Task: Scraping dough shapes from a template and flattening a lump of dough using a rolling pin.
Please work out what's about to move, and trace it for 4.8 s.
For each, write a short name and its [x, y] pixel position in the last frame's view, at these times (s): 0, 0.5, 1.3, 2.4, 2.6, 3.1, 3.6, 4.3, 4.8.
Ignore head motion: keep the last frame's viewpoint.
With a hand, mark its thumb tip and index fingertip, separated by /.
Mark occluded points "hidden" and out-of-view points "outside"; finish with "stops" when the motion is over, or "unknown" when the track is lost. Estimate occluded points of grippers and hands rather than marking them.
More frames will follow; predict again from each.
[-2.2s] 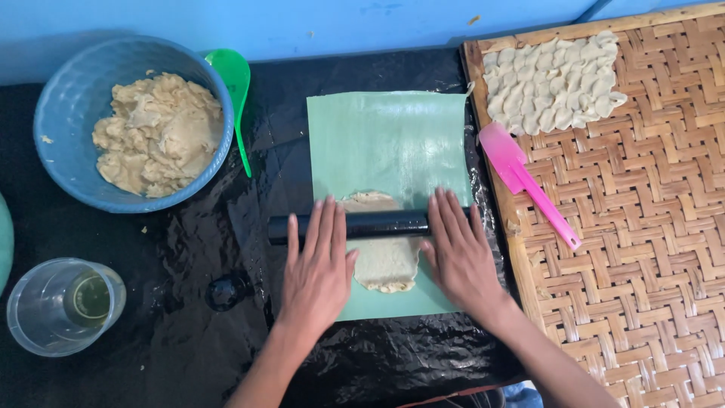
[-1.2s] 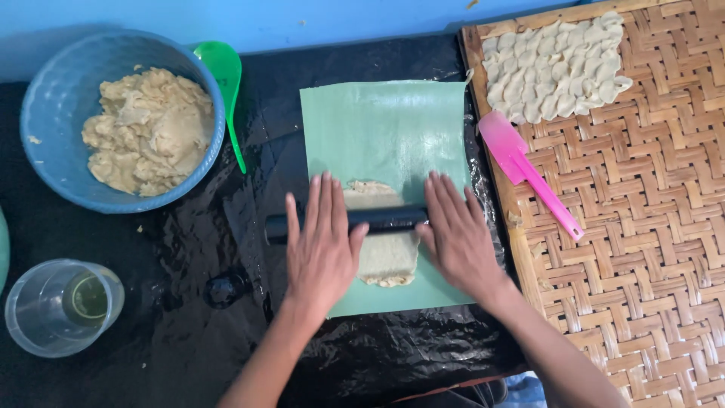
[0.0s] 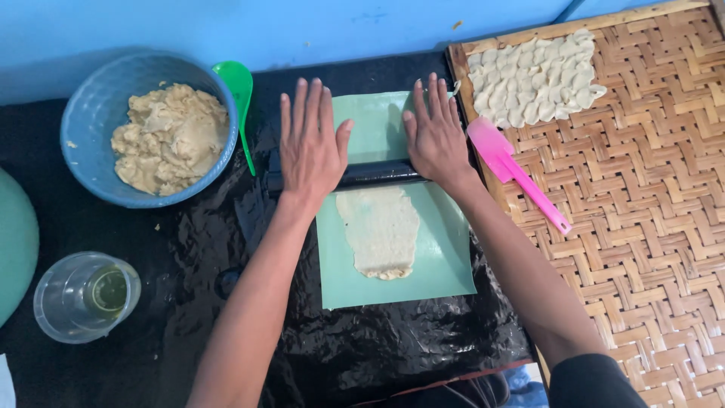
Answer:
black rolling pin: [362, 175] [369, 170] [377, 229] [362, 162] [365, 150] [369, 139] [363, 160] [371, 191] [362, 157]
flattened piece of dough: [378, 227] [377, 227] [374, 212] [377, 220] [375, 216] stops
left hand: [349, 123]/[323, 91] [348, 194]/[338, 159] [358, 276]/[342, 241] [346, 155]/[325, 122] [344, 126]/[328, 93] [344, 157]/[336, 127] [356, 160]/[332, 121] [352, 228]/[338, 184] [357, 150]/[328, 114]
right hand: [407, 119]/[418, 85] [416, 114]/[420, 91] [425, 263]/[431, 218] [406, 147]/[408, 114] [401, 118]/[402, 86] [410, 93]/[421, 66] [401, 134]/[410, 99] [413, 217]/[422, 173] [399, 139]/[410, 99]

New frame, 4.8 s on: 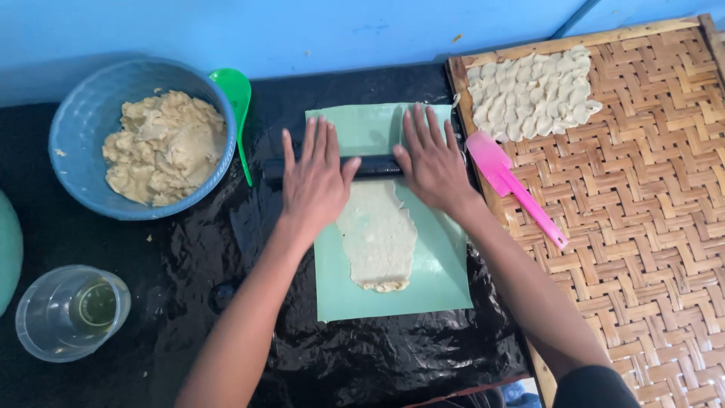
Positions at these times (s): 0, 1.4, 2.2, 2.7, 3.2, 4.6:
black rolling pin: [360, 168] [362, 194] [371, 239] [363, 234] [371, 252] [359, 193]
flattened piece of dough: [375, 223] [377, 220] [369, 210] [369, 210] [365, 202] [369, 210]
left hand: [356, 160]/[327, 124] [363, 202]/[336, 159] [351, 259]/[346, 224] [345, 258]/[336, 223] [367, 265]/[347, 222] [349, 160]/[336, 145]
right hand: [398, 151]/[410, 111] [402, 173]/[414, 132] [435, 283]/[442, 246] [416, 316]/[427, 300] [420, 249]/[421, 207] [411, 120]/[428, 91]

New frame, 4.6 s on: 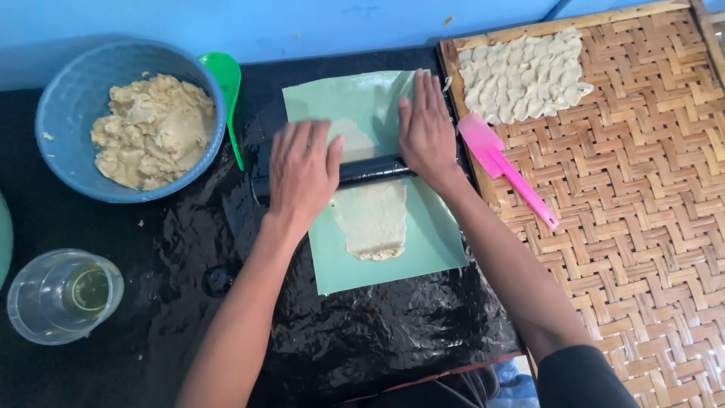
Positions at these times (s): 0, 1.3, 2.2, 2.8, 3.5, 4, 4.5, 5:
black rolling pin: [352, 175] [338, 155] [337, 126] [349, 176] [355, 215] [359, 196] [354, 159] [350, 169]
light green plastic sheet: [374, 177] [370, 171] [364, 152] [366, 152] [366, 152] [366, 152] [368, 155] [352, 150]
flattened piece of dough: [362, 192] [360, 183] [357, 169] [353, 160] [352, 166] [354, 168] [359, 173] [353, 164]
left hand: [341, 140]/[328, 125] [328, 119]/[293, 94] [340, 142]/[309, 95] [337, 166]/[313, 141] [346, 231]/[324, 188] [334, 214]/[339, 181] [349, 139]/[310, 101] [340, 191]/[335, 156]
right hand: [404, 100]/[420, 71] [389, 111]/[401, 79] [389, 101]/[397, 72] [418, 163]/[419, 147] [402, 221]/[415, 176] [413, 189]/[416, 164] [389, 132]/[400, 94] [402, 124]/[411, 113]

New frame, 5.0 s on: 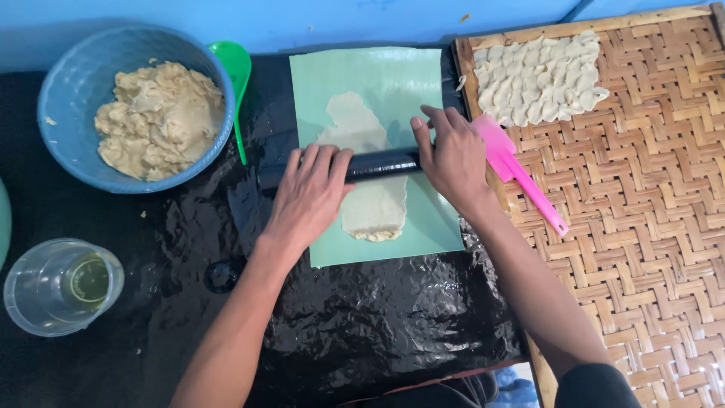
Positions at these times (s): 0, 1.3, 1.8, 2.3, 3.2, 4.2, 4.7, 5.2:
black rolling pin: [360, 167] [364, 199] [364, 184] [368, 208] [369, 220] [361, 177] [362, 221] [367, 222]
light green plastic sheet: [376, 153] [376, 153] [364, 134] [365, 129] stops
flattened piece of dough: [362, 161] [355, 146] stops
left hand: [349, 188]/[346, 152] [317, 219]/[336, 189] [344, 202]/[337, 164] [351, 208]/[325, 167] [347, 241]/[346, 204] [352, 196]/[341, 160] [342, 240]/[341, 205] [355, 242]/[334, 197]
right hand: [415, 122]/[424, 112] [402, 234]/[411, 169] [402, 150]/[410, 122] [416, 206]/[431, 160] [427, 218]/[426, 189] [419, 147]/[425, 125] [413, 230]/[414, 195] [407, 223]/[408, 186]

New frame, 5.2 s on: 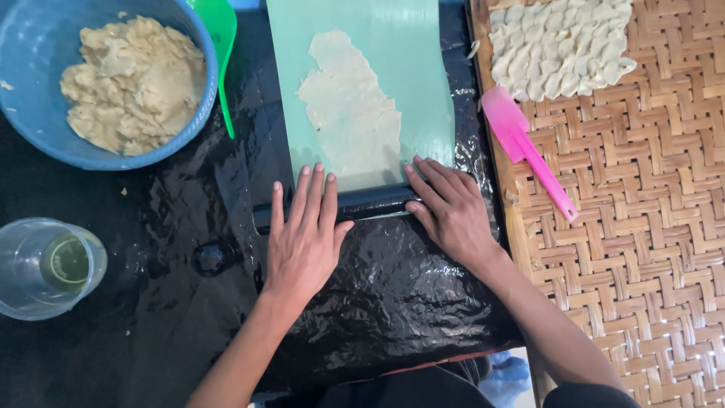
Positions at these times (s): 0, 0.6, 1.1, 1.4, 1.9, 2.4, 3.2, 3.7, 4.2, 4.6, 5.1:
black rolling pin: [364, 204] [363, 155] [362, 201] [357, 200] [365, 178] [366, 212] [374, 258] [380, 276] stops
small scrap of dough: hidden hidden hidden hidden hidden hidden [382, 256] [385, 278] [396, 275] [421, 220] [418, 205]
left hand: [351, 225]/[329, 176] [342, 113]/[306, 67] [339, 219]/[323, 177] [317, 211]/[326, 186] [340, 146]/[310, 101] [341, 230]/[319, 187] [345, 284]/[326, 249] [342, 296]/[332, 283] [342, 293]/[333, 280] [343, 294]/[333, 280] [344, 292]/[334, 273]
right hand: [407, 205]/[409, 166] [411, 104]/[427, 63] [418, 200]/[436, 152] [423, 196]/[432, 160] [410, 138]/[426, 95] [425, 217]/[443, 171] [444, 279]/[449, 251] [407, 264]/[408, 252] [421, 271]/[418, 259] [430, 202]/[422, 195] [433, 212]/[415, 182]

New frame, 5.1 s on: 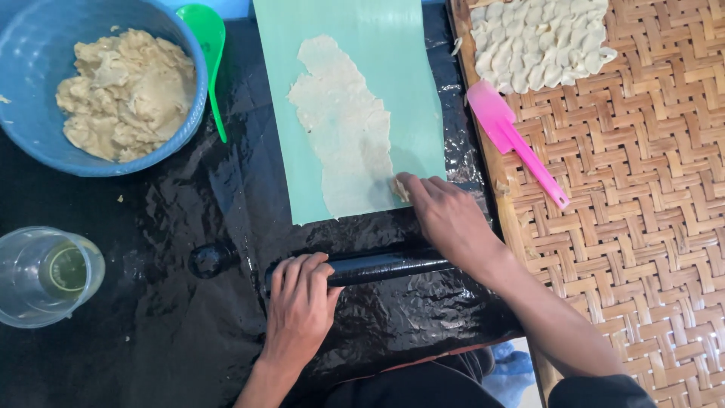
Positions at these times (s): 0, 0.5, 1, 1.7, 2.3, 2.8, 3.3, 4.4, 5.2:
black rolling pin: [375, 267] [375, 264] [354, 261] [363, 213] [354, 172] [354, 210] [350, 188] [355, 194] [362, 233]
light green plastic sheet: [351, 101] [351, 102] [340, 118] stops
flattened piece of dough: [343, 128] [343, 128] [334, 147] [333, 143] [342, 148] [334, 147] [336, 147] [335, 141] [343, 150]
small scrap of dough: [401, 188] [398, 203] [398, 203] [398, 203] [398, 203] [398, 203] [398, 203] [394, 211] hidden
left hand: [340, 286]/[328, 267] [351, 281]/[354, 245] [337, 279]/[340, 239] [361, 230]/[337, 182] [350, 132]/[325, 107] [356, 226]/[356, 190] [369, 170]/[348, 129] [380, 225]/[348, 161] [368, 256]/[346, 211]
right hand: [424, 203]/[404, 174] [437, 181]/[437, 158] [434, 208]/[445, 175] [418, 201]/[421, 159] [418, 86]/[441, 54] [418, 195]/[422, 163] [409, 159]/[419, 120] [412, 173]/[428, 130] [428, 285]/[426, 244]

